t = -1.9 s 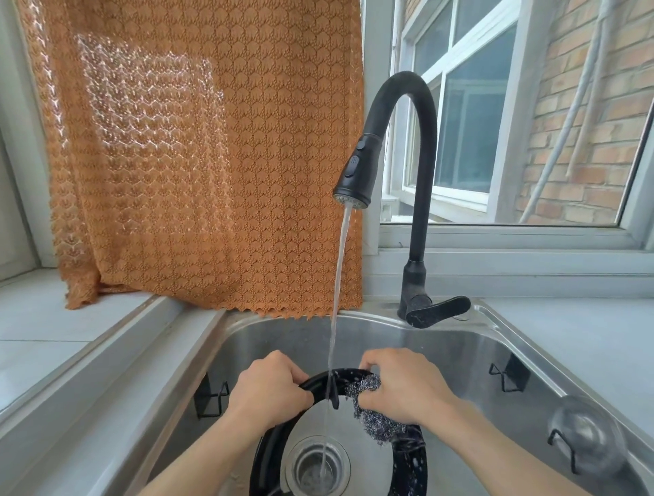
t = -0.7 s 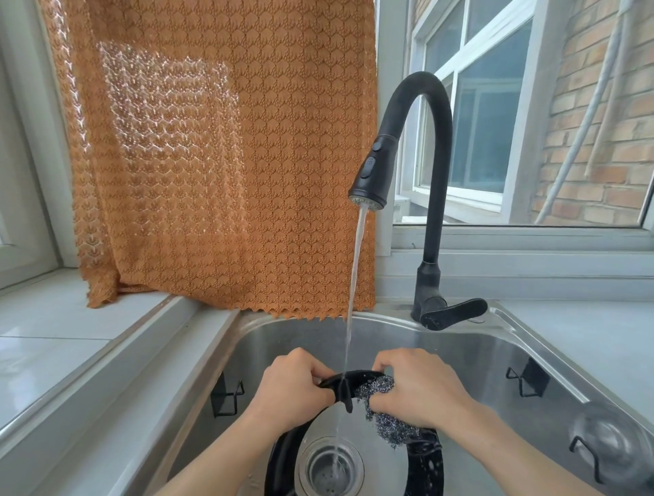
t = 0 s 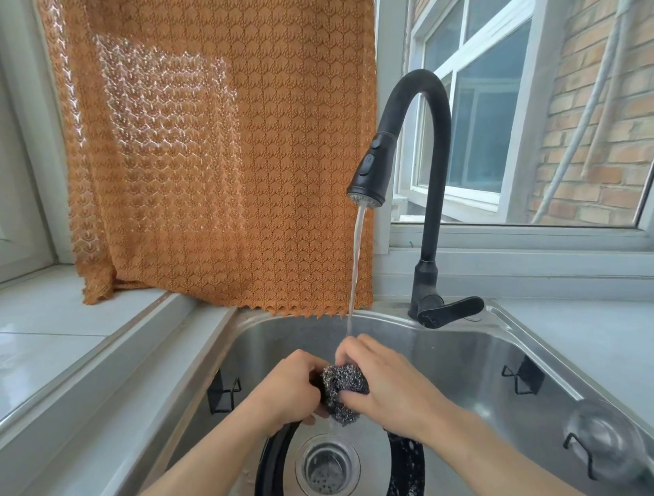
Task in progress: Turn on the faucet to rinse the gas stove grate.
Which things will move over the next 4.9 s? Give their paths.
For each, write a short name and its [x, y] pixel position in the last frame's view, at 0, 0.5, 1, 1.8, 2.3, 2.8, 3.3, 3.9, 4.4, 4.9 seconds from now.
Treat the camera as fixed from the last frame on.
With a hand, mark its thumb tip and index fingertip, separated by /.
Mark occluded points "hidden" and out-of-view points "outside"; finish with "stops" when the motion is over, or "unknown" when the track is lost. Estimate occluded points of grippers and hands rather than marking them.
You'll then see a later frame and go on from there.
black round gas stove grate: [340, 445] [337, 445] [341, 446] [340, 442] [344, 440] [345, 441] [344, 440] [343, 439] [339, 432] [358, 425]
steel wool scrubber: [344, 392] [381, 409] [345, 394] [382, 406] [344, 390] [342, 405] [344, 406] [359, 379] [376, 396] [364, 376]
left hand: [308, 398]/[343, 395] [311, 408]/[339, 394] [315, 408]/[343, 393] [317, 404]/[344, 391] [322, 408]/[347, 391] [317, 408]/[340, 401] [319, 408]/[346, 400] [317, 402]/[336, 404] [314, 399]/[337, 402] [337, 406]/[347, 392]
right hand: [341, 392]/[340, 369] [373, 405]/[394, 387] [339, 388]/[343, 368] [380, 402]/[397, 385] [339, 383]/[336, 366] [347, 389]/[352, 393] [340, 389]/[343, 390] [348, 363]/[345, 352] [375, 380]/[380, 365] [363, 357]/[356, 345]

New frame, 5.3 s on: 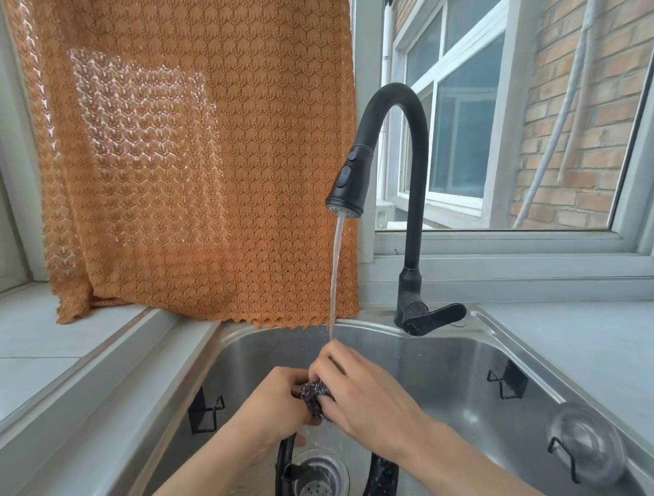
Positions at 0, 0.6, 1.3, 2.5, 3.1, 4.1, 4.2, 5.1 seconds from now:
black round gas stove grate: [337, 444] [343, 448] [342, 451] [344, 451] [337, 454] [337, 457] [338, 457] [333, 459]
steel wool scrubber: [316, 397] [351, 372] [351, 393] [363, 402] [387, 413] [351, 389] [346, 392] [340, 399]
left hand: [308, 418]/[334, 405] [310, 430]/[336, 397] [308, 433]/[341, 388] [316, 430]/[354, 399] [294, 439]/[310, 429] [319, 399]/[330, 417] [319, 402]/[330, 419] [307, 420]/[327, 417]
right hand: [321, 394]/[317, 377] [354, 352]/[357, 341] [338, 372]/[341, 364] [350, 371]/[348, 375] [373, 393]/[359, 370] [324, 381]/[326, 373] [318, 385]/[318, 381] [331, 412]/[323, 391]

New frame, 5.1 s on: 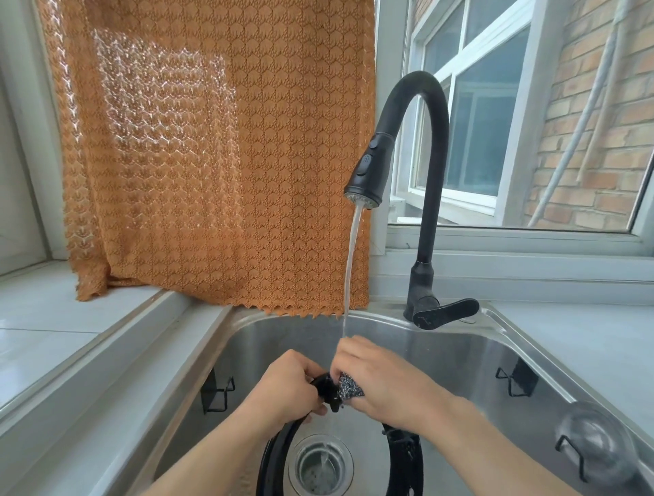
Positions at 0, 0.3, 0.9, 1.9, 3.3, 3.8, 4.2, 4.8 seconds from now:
steel wool scrubber: [349, 387] [337, 388] [393, 411] [335, 381] [354, 374] [374, 369] [382, 385] [402, 395]
left hand: [316, 405]/[336, 403] [310, 403]/[332, 402] [302, 403]/[321, 392] [299, 399]/[335, 387] [305, 405]/[338, 396] [303, 414]/[335, 401] [304, 431]/[342, 400] [319, 425]/[351, 395]
right hand: [341, 399]/[333, 378] [341, 385]/[326, 367] [372, 406]/[390, 393] [339, 398]/[331, 370] [336, 370]/[345, 356] [359, 371]/[366, 350] [387, 381]/[389, 358] [387, 387]/[394, 356]

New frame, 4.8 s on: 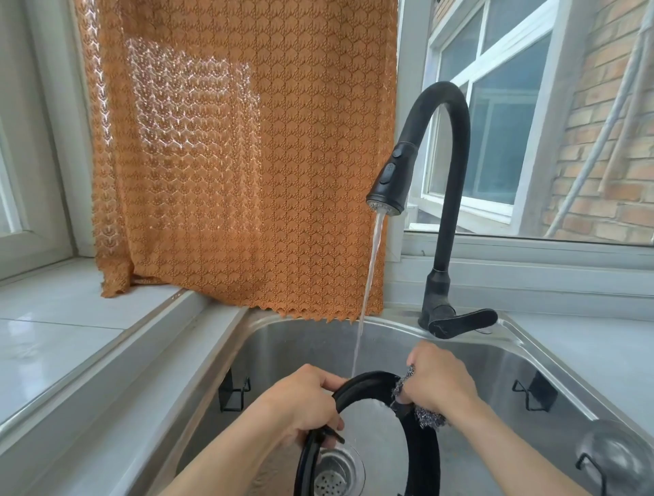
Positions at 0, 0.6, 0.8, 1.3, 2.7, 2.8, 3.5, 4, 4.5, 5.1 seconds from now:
black round gas stove grate: [368, 446] [359, 448] [354, 448] [354, 446] [339, 452] [343, 455] [351, 457] [349, 457] [342, 455] [341, 454]
steel wool scrubber: [417, 404] [352, 385] [366, 384] [422, 401] [376, 398] [367, 394] [375, 394] [361, 379] [385, 375] [374, 419]
left hand: [335, 430]/[367, 401] [309, 432]/[336, 418] [306, 427]/[342, 415] [308, 432]/[344, 412] [323, 387]/[347, 383] [323, 390]/[349, 386] [329, 393]/[352, 397] [327, 391]/[351, 395] [318, 397]/[346, 390] [334, 385]/[353, 390]
right hand: [401, 394]/[410, 364] [331, 385]/[328, 368] [346, 377]/[344, 372] [403, 381]/[405, 388] [362, 385]/[366, 375] [352, 393]/[354, 382] [361, 382]/[363, 374] [357, 383]/[358, 363] [370, 348]/[379, 339] [362, 389]/[357, 400]

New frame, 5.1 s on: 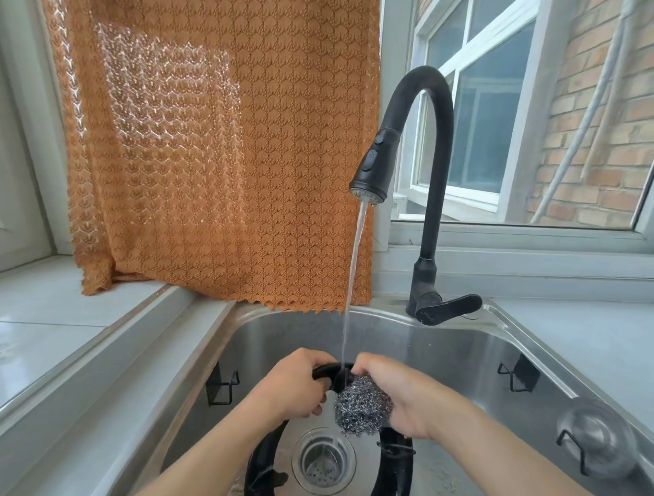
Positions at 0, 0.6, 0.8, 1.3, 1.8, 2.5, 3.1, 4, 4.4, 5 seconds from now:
black round gas stove grate: [330, 442] [333, 440] [330, 439] [335, 444] [344, 445] [333, 449] [331, 440] [319, 439] [313, 442] [306, 439]
steel wool scrubber: [362, 406] [360, 400] [359, 387] [399, 375] [383, 361] [362, 382] [400, 395] [410, 410] [386, 397] [392, 415]
left hand: [322, 375]/[341, 379] [315, 376]/[339, 380] [307, 382]/[331, 381] [310, 382]/[333, 383] [327, 378]/[343, 385] [315, 374]/[333, 376] [299, 392]/[307, 383] [285, 407]/[299, 378] [316, 377]/[319, 380] [311, 370]/[318, 375]
right hand: [350, 377]/[345, 388] [343, 384]/[349, 384] [346, 372]/[344, 369] [382, 353]/[392, 362] [370, 343]/[362, 335] [354, 381]/[344, 364] [395, 382]/[401, 384] [396, 401]/[385, 394] [377, 385]/[362, 386] [362, 403]/[367, 379]

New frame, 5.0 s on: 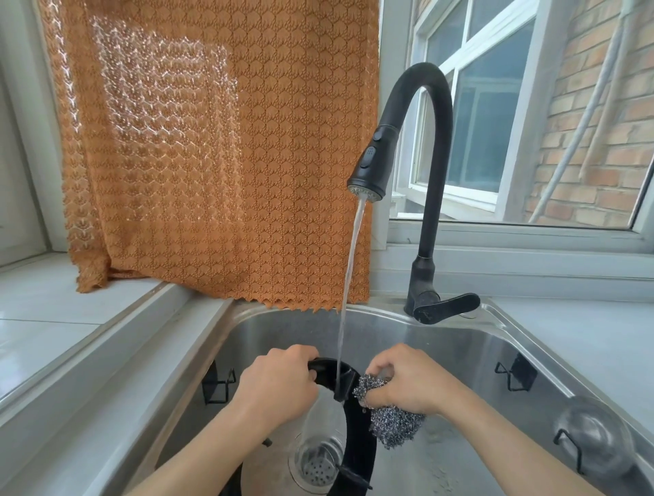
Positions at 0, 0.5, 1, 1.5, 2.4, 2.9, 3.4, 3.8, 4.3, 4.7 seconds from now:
steel wool scrubber: [389, 414] [379, 418] [360, 408] [339, 383] [354, 395] [368, 396] [372, 386] [400, 401] [383, 401] [367, 392]
left hand: [308, 368]/[315, 373] [313, 374]/[320, 374] [302, 371]/[307, 369] [299, 369]/[297, 371] [305, 369]/[307, 371] [306, 371]/[311, 374] [304, 372]/[305, 377] [299, 375]/[302, 376] [297, 379]/[293, 374] [305, 376]/[318, 383]
right hand: [360, 402]/[365, 378] [339, 396]/[372, 362] [325, 387]/[337, 376] [329, 378]/[327, 380] [334, 363]/[348, 347] [342, 367]/[344, 362] [356, 360]/[344, 360] [378, 387]/[361, 370] [358, 386]/[348, 376] [342, 387]/[342, 364]

